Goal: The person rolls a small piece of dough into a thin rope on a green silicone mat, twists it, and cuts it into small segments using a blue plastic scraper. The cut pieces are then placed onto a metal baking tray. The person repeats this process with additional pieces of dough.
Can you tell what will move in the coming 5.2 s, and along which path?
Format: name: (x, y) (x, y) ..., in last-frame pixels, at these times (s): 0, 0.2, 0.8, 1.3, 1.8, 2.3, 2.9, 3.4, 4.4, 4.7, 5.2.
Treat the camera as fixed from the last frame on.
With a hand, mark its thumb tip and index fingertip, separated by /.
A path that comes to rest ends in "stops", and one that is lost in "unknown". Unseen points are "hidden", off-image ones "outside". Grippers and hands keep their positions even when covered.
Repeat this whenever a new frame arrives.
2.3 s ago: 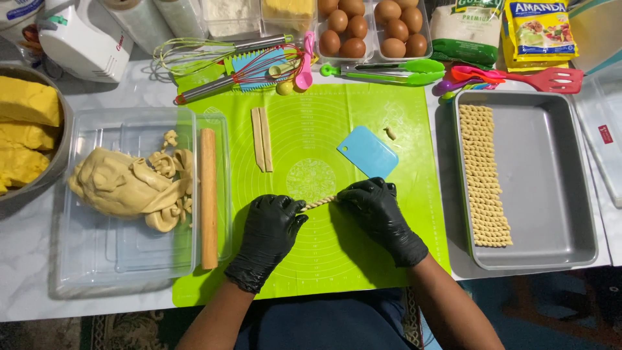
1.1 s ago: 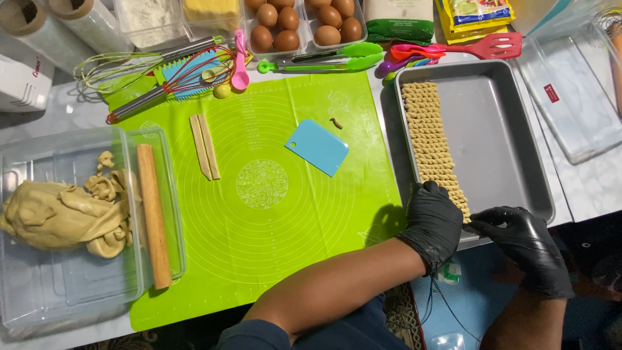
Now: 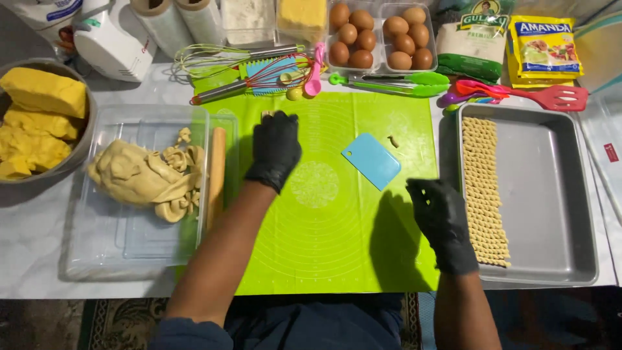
blue plastic scraper: (372, 160) (372, 160) (356, 149) (362, 148) (368, 142) (371, 146) (368, 143) (371, 133) (380, 108) stops
small dough scrap: (393, 142) (393, 137) (320, 163) hidden hidden hidden hidden hidden hidden hidden hidden
long dough strip: (275, 141) (275, 141) (275, 141) (275, 141) (275, 141) (275, 145) (273, 158) (261, 178) (320, 199) (318, 211) (318, 211)
left hand: (289, 136)/(294, 122) (269, 122)/(274, 100) (315, 171)/(320, 152) (193, 144)/(185, 150) (274, 112)/(270, 105) (273, 117)/(274, 115) (274, 141)/(281, 134) (258, 168)/(266, 163) (300, 192)/(302, 184) (292, 211)/(293, 204) (326, 237)/(315, 201)
right hand: (403, 185)/(405, 185) (393, 140)/(401, 134) (359, 156)/(354, 148) (365, 170)/(366, 152) (362, 167)/(362, 155) (374, 180)/(380, 156) (363, 161)/(380, 121) (368, 136)/(375, 111) (330, 215)/(325, 207) (349, 213)/(343, 202) (322, 238)/(324, 199)

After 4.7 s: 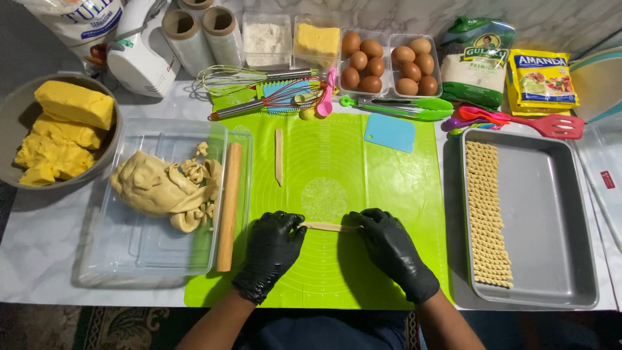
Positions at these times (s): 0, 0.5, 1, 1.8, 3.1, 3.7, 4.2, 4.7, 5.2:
long dough strip: (328, 227) (328, 226) (334, 241) (334, 234) (335, 237) hidden hidden (340, 226) (336, 226)
left hand: (303, 226)/(303, 219) (335, 253)/(325, 217) (339, 283)/(329, 238) (339, 280)/(330, 231) (337, 283)/(331, 232) (339, 280)/(332, 228) (341, 257)/(333, 214) (341, 272)/(332, 225) (339, 271)/(322, 217)
right hand: (357, 230)/(351, 219) (329, 253)/(334, 215) (336, 257)/(342, 218) (337, 269)/(338, 233) (336, 276)/(340, 237) (335, 264)/(336, 228) (333, 256)/(336, 215) (343, 268)/(351, 227) (340, 263)/(354, 221)

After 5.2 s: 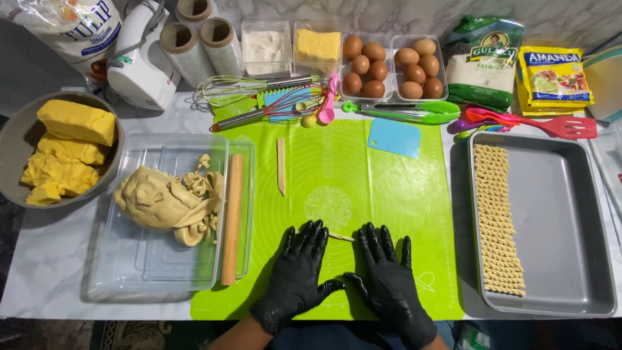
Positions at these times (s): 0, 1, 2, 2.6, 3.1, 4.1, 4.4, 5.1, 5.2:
long dough strip: (341, 237) (345, 232) hidden (349, 228) (352, 227) (340, 242) (343, 237) (351, 242) (352, 239)
left hand: (345, 282)/(327, 228) (347, 268)/(340, 220) (346, 291)/(339, 239) (353, 273)/(340, 222) (359, 262)/(353, 216) (335, 301)/(319, 247) (339, 289)/(324, 234) (351, 296)/(340, 242) (352, 281)/(342, 231)
right hand: (346, 274)/(359, 231) (343, 258)/(351, 217) (336, 271)/(345, 231) (348, 259)/(358, 214) (352, 250)/(356, 212) (356, 283)/(365, 239) (355, 271)/(366, 227) (356, 281)/(363, 237) (357, 272)/(363, 229)

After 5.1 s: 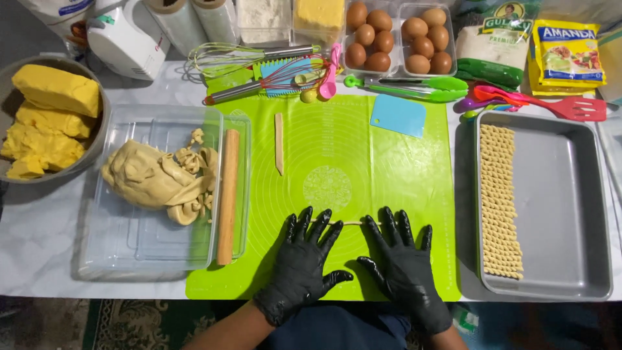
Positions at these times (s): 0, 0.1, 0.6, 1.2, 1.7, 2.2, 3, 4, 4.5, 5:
long dough strip: (352, 223) (353, 220) (353, 219) (343, 221) (329, 200) (337, 187) (338, 201) (331, 188) (348, 206) (340, 203)
left hand: (351, 276)/(341, 222) (352, 262)/(342, 211) (348, 252)/(339, 204) (332, 274)/(314, 218) (333, 273)/(315, 217) (317, 249)/(311, 212) (320, 258)/(310, 216) stops
right hand: (356, 261)/(365, 218) (357, 252)/(364, 210) (362, 243)/(367, 203) (360, 222)/(373, 181) (326, 143)/(336, 106) (372, 158)/(362, 148) (360, 217)/(374, 176) (369, 174)/(363, 162) (400, 206)/(395, 199) (364, 213)/(376, 174)

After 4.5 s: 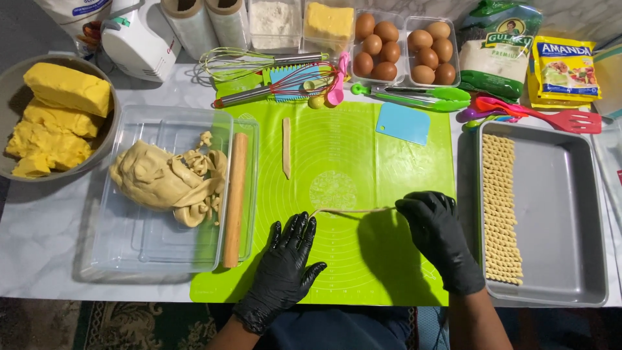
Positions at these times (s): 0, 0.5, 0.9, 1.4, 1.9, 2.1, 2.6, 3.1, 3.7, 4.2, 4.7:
long dough strip: (353, 211) (345, 208) (337, 205) (318, 200) (324, 195) (328, 192) (338, 196) (354, 235) (382, 235) (389, 229) (390, 223)
left hand: (325, 263)/(315, 220) (322, 262)/(314, 220) (291, 252)/(313, 218) (286, 236)/(301, 208) (294, 229)/(293, 226) (293, 225)/(293, 224) (298, 211)/(302, 206) (356, 220)/(355, 193) (344, 229)/(337, 182) (379, 240)/(371, 228) (370, 230)/(369, 218)
right hand: (403, 212)/(399, 204) (368, 219)/(380, 180) (348, 175)/(352, 139) (317, 153)/(339, 142) (359, 182)/(353, 177) (362, 173)/(357, 165) (376, 182)/(372, 179) (367, 231)/(357, 223) (383, 239)/(384, 224) (412, 221)/(420, 213) (414, 219)/(410, 204)

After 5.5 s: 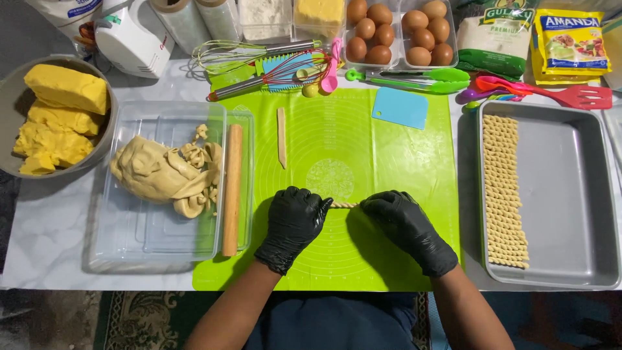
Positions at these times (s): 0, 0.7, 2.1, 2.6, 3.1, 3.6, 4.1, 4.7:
blue plastic scraper: (400, 107) (400, 107) (400, 107) (400, 107) (400, 107) (385, 105) (400, 169) (372, 188)
long dough strip: (343, 205) (337, 206) (342, 203) (343, 203) (365, 202) stops
left hand: (328, 200)/(314, 208) (318, 207)/(315, 205) (322, 203)/(320, 201) (319, 208)/(322, 203) (357, 207)/(359, 205) (358, 205)/(358, 207) (362, 204)/(360, 206) (363, 200)/(355, 204)
right hand: (367, 211)/(365, 210) (370, 215)/(363, 207) (369, 209)/(362, 200) (370, 209)/(364, 201) (395, 168)/(391, 156) (385, 111)/(396, 99) (411, 176)/(414, 155) (380, 210)/(381, 178)

